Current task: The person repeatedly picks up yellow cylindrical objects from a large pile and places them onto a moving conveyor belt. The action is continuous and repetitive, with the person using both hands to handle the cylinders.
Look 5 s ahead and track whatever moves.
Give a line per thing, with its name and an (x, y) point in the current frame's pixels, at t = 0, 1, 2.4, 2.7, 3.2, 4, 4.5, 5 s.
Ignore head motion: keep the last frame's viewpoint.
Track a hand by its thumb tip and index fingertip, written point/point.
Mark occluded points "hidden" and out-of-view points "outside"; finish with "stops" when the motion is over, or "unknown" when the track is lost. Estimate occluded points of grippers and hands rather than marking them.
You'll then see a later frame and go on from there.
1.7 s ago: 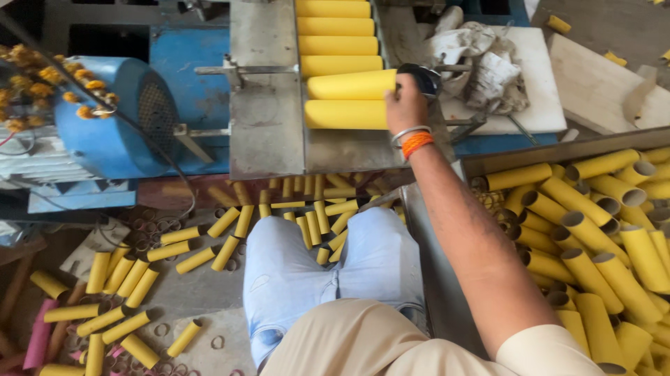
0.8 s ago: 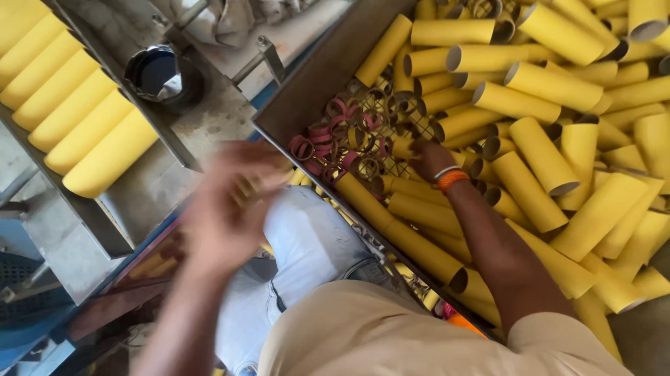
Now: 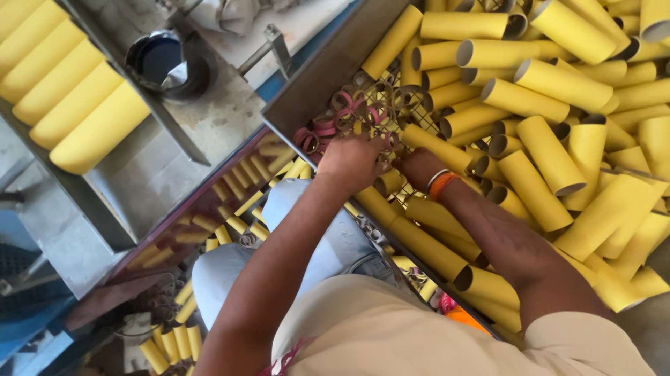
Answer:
pair of yellow cardboard tubes: hidden (280, 77) (77, 108) stops
yellow cardboard tube: hidden hidden (383, 140) (212, 289) hidden hidden hidden hidden
pair of yellow cardboard tubes: hidden hidden hidden hidden hidden (243, 108) (122, 164) (68, 137)
left hand: (380, 165)/(375, 149) (218, 193)/(142, 139) (314, 231)/(254, 166) (240, 297)/(197, 264) (173, 357)/(153, 347) (186, 272)/(86, 204) (172, 189)/(125, 138) (278, 191)/(284, 164)
right hand: (407, 171)/(395, 164) (343, 27)/(343, 12) (387, 153)/(378, 115) (353, 144)/(352, 127) (387, 183)/(386, 159) (312, 68)/(303, 20) (153, 113)/(144, 94) (373, 133)/(380, 99)

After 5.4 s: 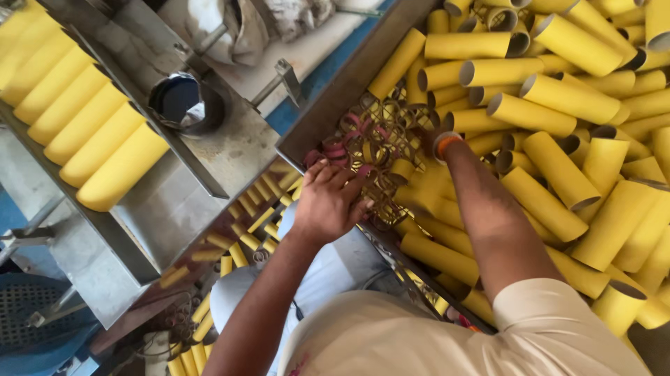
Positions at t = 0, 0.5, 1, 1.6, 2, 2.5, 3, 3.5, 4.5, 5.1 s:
pair of yellow cardboard tubes: hidden (354, 113) (167, 196) (117, 166) stops
pair of yellow cardboard tubes: hidden hidden hidden hidden hidden hidden (418, 144) (150, 201) (109, 174) (109, 174)
left hand: (369, 207)/(365, 182) (317, 222)/(269, 154) (184, 226)/(144, 193) (361, 202)/(357, 173) (380, 191)/(373, 174) (371, 188)/(366, 177) (340, 208)/(328, 169) (197, 223)/(148, 193) (382, 186)/(367, 172) (380, 183)/(368, 159)
right hand: (420, 143)/(414, 140) (401, 99)/(395, 82) (177, 167)/(175, 161) (419, 189)/(412, 178) (419, 185)/(410, 179) (392, 199)/(390, 198) (457, 133)/(451, 121) (161, 165)/(146, 151) (468, 130)/(466, 117) (493, 130)/(494, 127)

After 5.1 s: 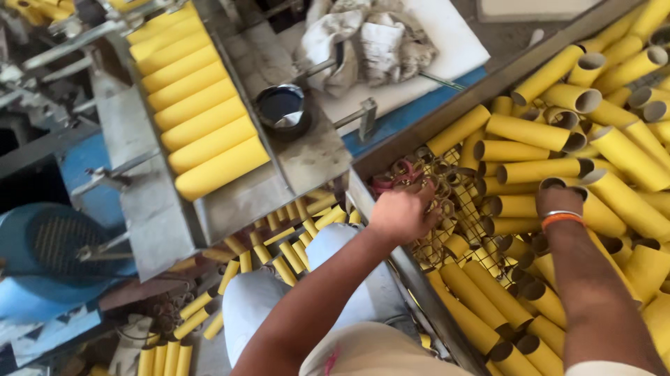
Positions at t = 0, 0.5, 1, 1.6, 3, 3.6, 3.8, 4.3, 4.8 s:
pair of yellow cardboard tubes: hidden (450, 179) (209, 186) (204, 163) stops
pair of yellow cardboard tubes: hidden hidden hidden hidden (277, 197) (239, 196) (236, 199) (211, 181) (211, 181)
left hand: (437, 212)/(429, 188) (360, 224)/(348, 190) (244, 210)/(217, 173) (369, 219)/(354, 191) (297, 233)/(261, 191) (257, 219)/(238, 190) (273, 219)/(253, 190) (415, 215)/(410, 207) (404, 217)/(405, 190)
right hand: (540, 193)/(541, 190) (502, 156)/(501, 136) (241, 150)/(241, 141) (469, 220)/(479, 205) (320, 175)/(307, 166) (357, 139)/(344, 130) (459, 162)/(458, 154) (410, 212)/(415, 194) (457, 173)/(461, 164)

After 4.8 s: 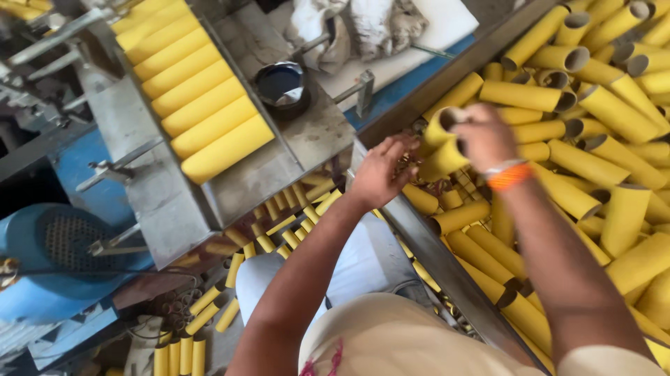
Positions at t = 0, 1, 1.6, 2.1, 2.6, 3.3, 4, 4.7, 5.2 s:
pair of yellow cardboard tubes: (443, 144) (299, 163) (248, 172) (214, 145) stops
pair of yellow cardboard tubes: hidden hidden hidden hidden hidden (485, 230) (485, 176) (233, 155) (214, 154)
left hand: (413, 173)/(414, 146) (230, 216)/(211, 206) (261, 203)/(237, 170) (386, 197)/(375, 167) (429, 178)/(427, 166) (427, 182)/(425, 173) (427, 195)/(414, 179) (252, 187)/(226, 151) (278, 192)/(255, 161)
right hand: (460, 135)/(464, 127) (333, 135)/(328, 126) (325, 126)/(317, 108) (456, 200)/(465, 177) (385, 192)/(395, 163) (481, 195)/(493, 187) (504, 145)/(516, 123) (244, 129)/(244, 103) (453, 140)/(457, 131)

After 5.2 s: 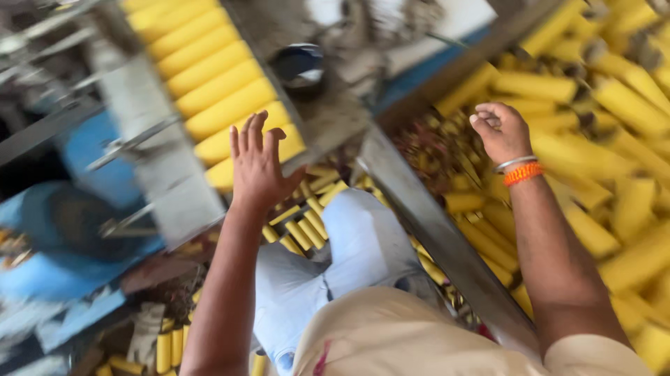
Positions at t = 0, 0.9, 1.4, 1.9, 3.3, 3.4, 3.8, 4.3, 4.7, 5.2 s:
pair of yellow cardboard tubes: hidden hidden (485, 143) (308, 113) (230, 127) stops
pair of yellow cardboard tubes: hidden hidden hidden hidden hidden hidden hidden (494, 118) (298, 129) (254, 157)
left hand: (302, 166)/(280, 134) (456, 174)/(452, 169) (440, 181)/(440, 160) (313, 181)/(265, 151) (451, 183)/(442, 168) (455, 182)/(442, 167) (454, 186)/(440, 165) (412, 177)/(398, 144) (290, 204)/(253, 190) (275, 190)/(244, 160)
right hand: (473, 120)/(477, 112) (420, 158)/(419, 151) (537, 132)/(521, 122) (361, 81)/(355, 72) (489, 183)/(488, 181) (485, 185)/(485, 183) (477, 161)/(477, 157) (542, 108)/(541, 97) (328, 98)/(320, 72) (375, 100)/(378, 89)

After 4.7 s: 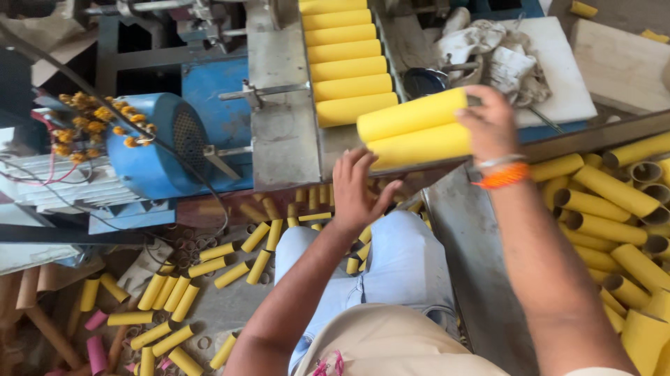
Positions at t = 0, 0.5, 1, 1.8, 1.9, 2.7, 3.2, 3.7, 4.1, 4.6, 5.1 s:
pair of yellow cardboard tubes: (416, 131) (364, 139) (357, 107) stops
yellow cardboard tube: hidden hidden hidden hidden hidden (396, 152) (360, 130) (359, 115) stops
yellow cardboard tube: hidden hidden hidden hidden hidden (519, 180) (421, 156) (361, 157) (389, 130) stops
left hand: (395, 183)/(375, 156) (366, 174)/(355, 138) (527, 229)/(533, 207) (519, 231)/(519, 215) (514, 234)/(519, 215) (398, 174)/(414, 128) (366, 140)/(362, 111) (364, 176)/(370, 139) (495, 222)/(502, 205) (521, 205)/(520, 200) (519, 201)/(512, 200)
right hand: (458, 114)/(462, 91) (493, 134)/(498, 126) (542, 260)/(554, 251) (502, 297)/(504, 298) (519, 288)/(519, 287) (594, 147)/(603, 134) (464, 123)/(468, 116) (510, 154)/(519, 145) (522, 249)/(527, 244) (507, 270)/(508, 267) (519, 281)/(506, 270)

